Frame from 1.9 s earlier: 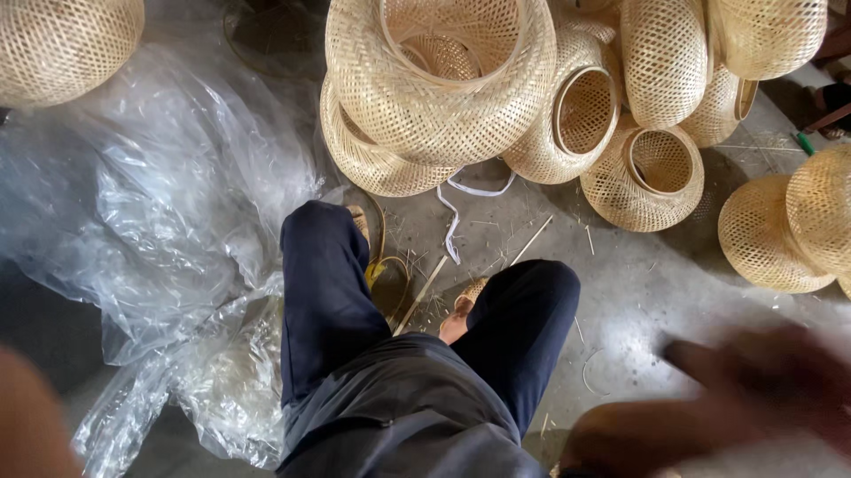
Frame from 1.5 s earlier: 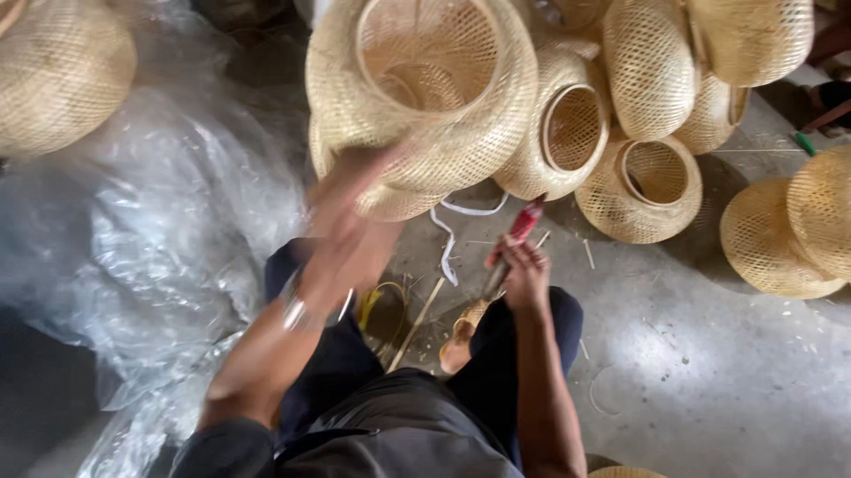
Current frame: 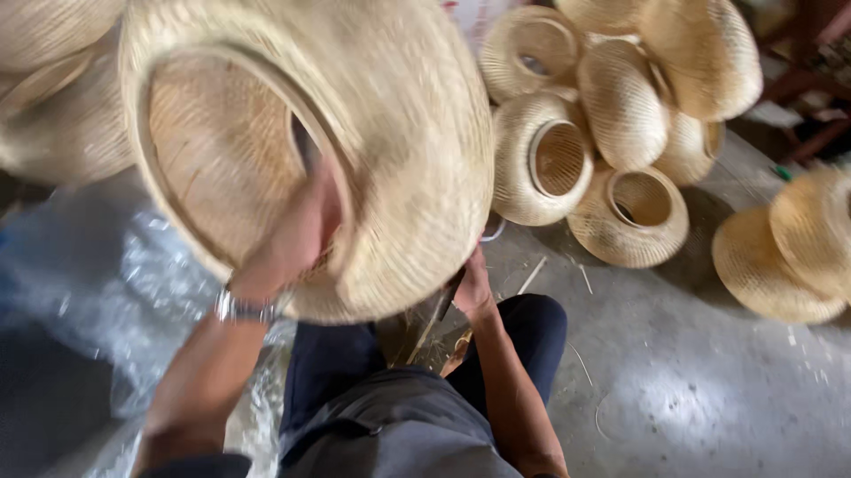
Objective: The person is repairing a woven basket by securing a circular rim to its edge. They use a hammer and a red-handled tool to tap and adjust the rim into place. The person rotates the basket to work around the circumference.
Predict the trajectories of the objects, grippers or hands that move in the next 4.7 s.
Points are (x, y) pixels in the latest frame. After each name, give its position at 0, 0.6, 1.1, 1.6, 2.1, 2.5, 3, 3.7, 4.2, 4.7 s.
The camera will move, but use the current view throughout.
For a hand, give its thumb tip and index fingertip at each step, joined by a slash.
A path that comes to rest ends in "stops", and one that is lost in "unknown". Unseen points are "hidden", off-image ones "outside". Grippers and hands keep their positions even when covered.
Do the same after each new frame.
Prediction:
large woven bamboo basket: (306, 146) (210, 157) (149, 124) (204, 140) (238, 144) (172, 145) (187, 151) (128, 139) (159, 146) (224, 140)
red-handled tool: (449, 292) (455, 252) (461, 245) (468, 209) (469, 227) (480, 264) (426, 268) (415, 242) (439, 212) (421, 156)
left hand: (332, 160)/(365, 146) (239, 114)/(265, 109) (312, 150)/(287, 99) (394, 233)/(397, 206) (311, 136)/(269, 90) (296, 131)/(226, 57) (266, 118)/(206, 44) (280, 179)/(247, 95) (324, 212)/(300, 142) (126, 94)/(220, 49)
right hand: (478, 236)/(447, 233) (459, 229)/(442, 224) (437, 235)/(442, 218) (430, 219)/(463, 165) (458, 216)/(463, 185) (496, 247)/(477, 227) (423, 280)/(431, 246) (403, 241)/(422, 188) (405, 202)/(432, 151) (357, 179)/(405, 84)

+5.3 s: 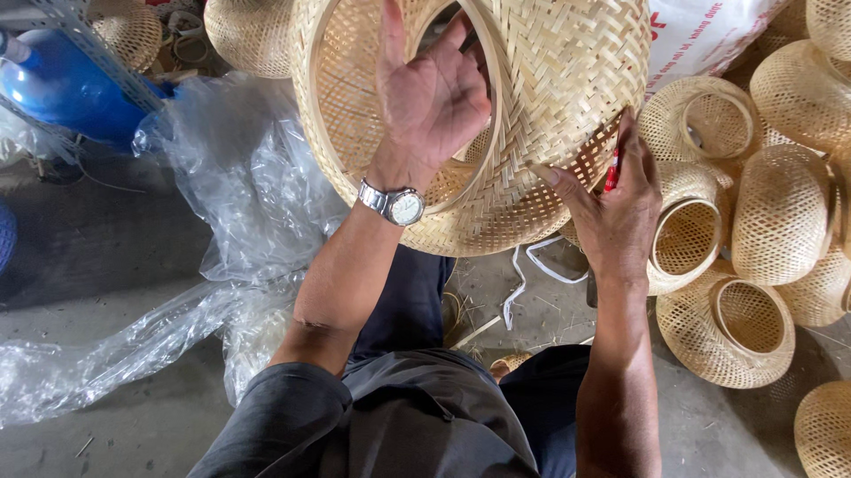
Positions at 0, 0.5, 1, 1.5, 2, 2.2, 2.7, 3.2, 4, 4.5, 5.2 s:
large woven bamboo basket: (469, 106) (470, 106) (470, 105) (473, 104) (476, 105) (476, 119) (481, 119) (485, 113) (453, 111) (457, 115) (486, 121)
red-handled tool: (612, 177) (607, 173) (604, 173) (607, 173) (610, 176) (619, 180) (624, 183) (617, 185) (580, 217) (589, 230) (593, 246)
left hand: (384, 7)/(491, 2) (364, 3)/outside outside (365, 0)/outside outside outside outside outside outside/(509, 6) (454, 30)/(530, 28) (538, 164)/(609, 185)
right hand: (537, 174)/(634, 111) (534, 170)/(628, 111) (529, 173)/(629, 111) (533, 173)/(624, 112) (538, 170)/(635, 113) (549, 167)/(636, 120) (551, 172)/(634, 116) (544, 171)/(636, 120) (526, 191)/(587, 148) (537, 214)/(603, 172) (578, 219)/(607, 211)

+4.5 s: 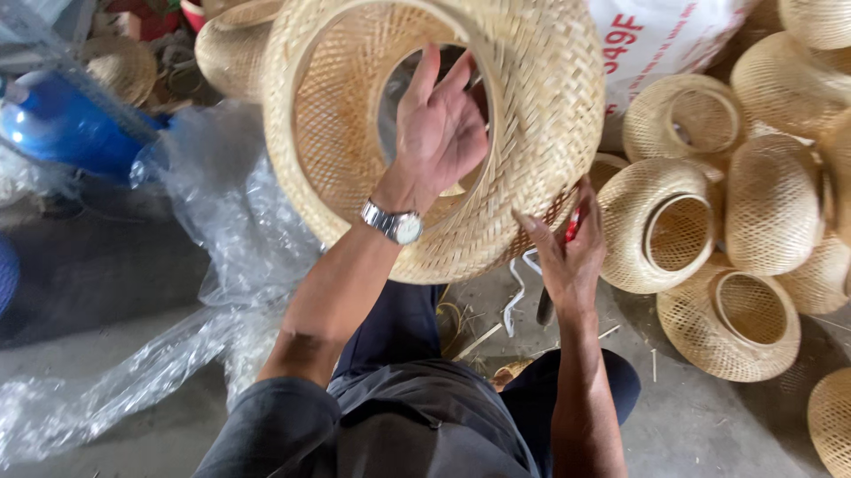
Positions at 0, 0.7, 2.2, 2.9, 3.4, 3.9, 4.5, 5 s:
large woven bamboo basket: (433, 127) (461, 131) (465, 114) (431, 122) (433, 125) (423, 118) (435, 123) (512, 140)
red-handled tool: (570, 231) (574, 247) hidden (574, 267) (558, 339) (604, 308) (557, 321) (509, 370)
left hand: (423, 48)/(497, 41) (512, 170)/(582, 186) (531, 111)/(526, 68) (526, 153)/(512, 108) (523, 155)/(510, 122) (490, 124)/(482, 109) outside outside
right hand: (518, 218)/(580, 174) (558, 221)/(585, 211) (582, 279)/(609, 249) (564, 240)/(617, 200) (562, 229)/(601, 192) (662, 246)/(695, 218) (575, 287)/(557, 304) (511, 345)/(503, 351)

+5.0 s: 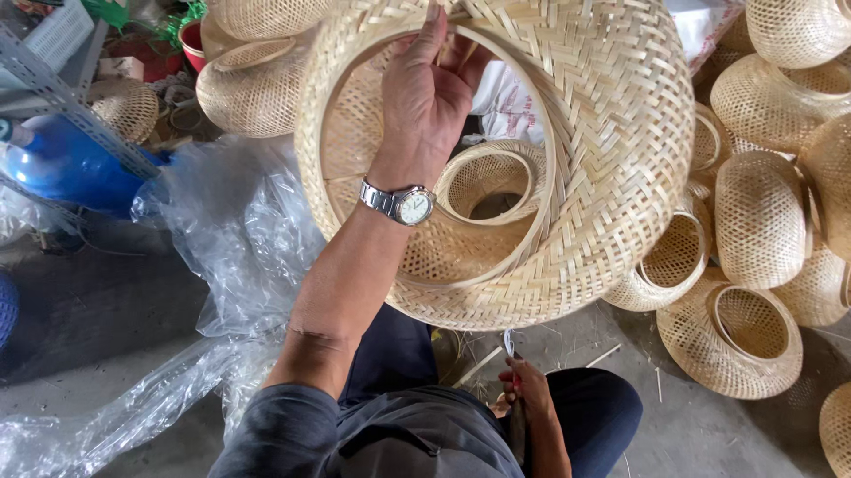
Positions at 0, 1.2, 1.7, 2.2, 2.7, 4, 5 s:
large woven bamboo basket: (495, 157) (550, 164) stops
red-handled tool: (515, 385) (510, 405) stops
left hand: (433, 20)/(435, 15) outside outside outside outside outside outside/(425, 6)

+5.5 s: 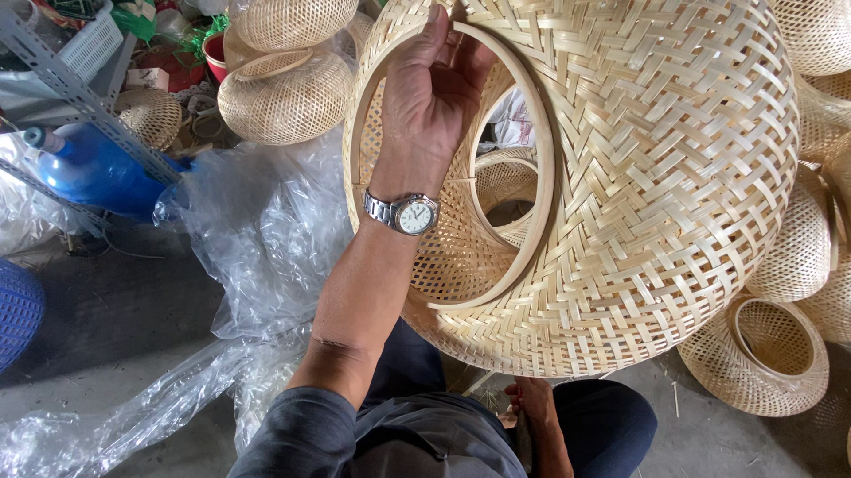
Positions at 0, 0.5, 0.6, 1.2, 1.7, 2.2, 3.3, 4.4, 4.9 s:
large woven bamboo basket: (570, 175) (570, 175) (570, 174) (568, 174) (558, 172) (555, 172) (551, 170) (524, 177) (463, 159)
red-handled tool: (517, 413) (517, 413) (517, 412) (518, 412) (519, 412) (519, 412) (520, 403) (544, 403) (614, 375)
left hand: (433, 13)/(448, 15) (436, 18)/(448, 14) (437, 17)/(448, 13) (436, 19)/(446, 12) (429, 18)/(442, 17) (425, 21)/(437, 20) (417, 12)/(427, 21) (420, 51)/(429, 53) (446, 72)/(443, 67)
right hand: (517, 368)/(509, 382) (516, 368)/(508, 384) (517, 368)/(509, 384) (516, 369)/(509, 382) (519, 370)/(512, 379) (517, 369)/(511, 380) (517, 357)/(510, 369) (546, 375)/(535, 372) (623, 346)/(608, 337)

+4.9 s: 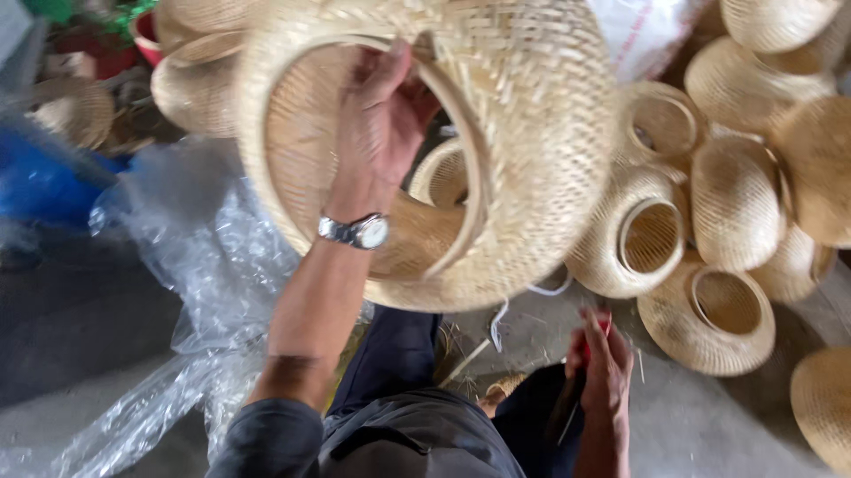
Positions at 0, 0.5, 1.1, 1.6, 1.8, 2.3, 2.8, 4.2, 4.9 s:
large woven bamboo basket: (425, 146) (383, 129) (399, 146) (407, 154) (410, 155) (415, 159) (413, 161) (412, 159) (400, 158)
red-handled tool: (585, 351) (558, 352) (552, 255) (551, 268) (541, 271) (536, 255) (528, 247) (540, 258) hidden
left hand: (400, 51)/(397, 46) (452, 129)/(446, 85) (443, 163)/(435, 125) (469, 187)/(459, 162) (476, 196)/(469, 169) (492, 205)/(489, 175) (496, 208)/(496, 180) (501, 207)/(502, 187) (500, 198)/(504, 196)
right hand: (593, 322)/(578, 314) (578, 275)/(557, 253) (545, 261)/(555, 232) (538, 279)/(557, 246) (531, 289)/(551, 251) (521, 264)/(553, 208) (524, 257)/(536, 202) (529, 267)/(556, 223) (514, 253)/(522, 212)

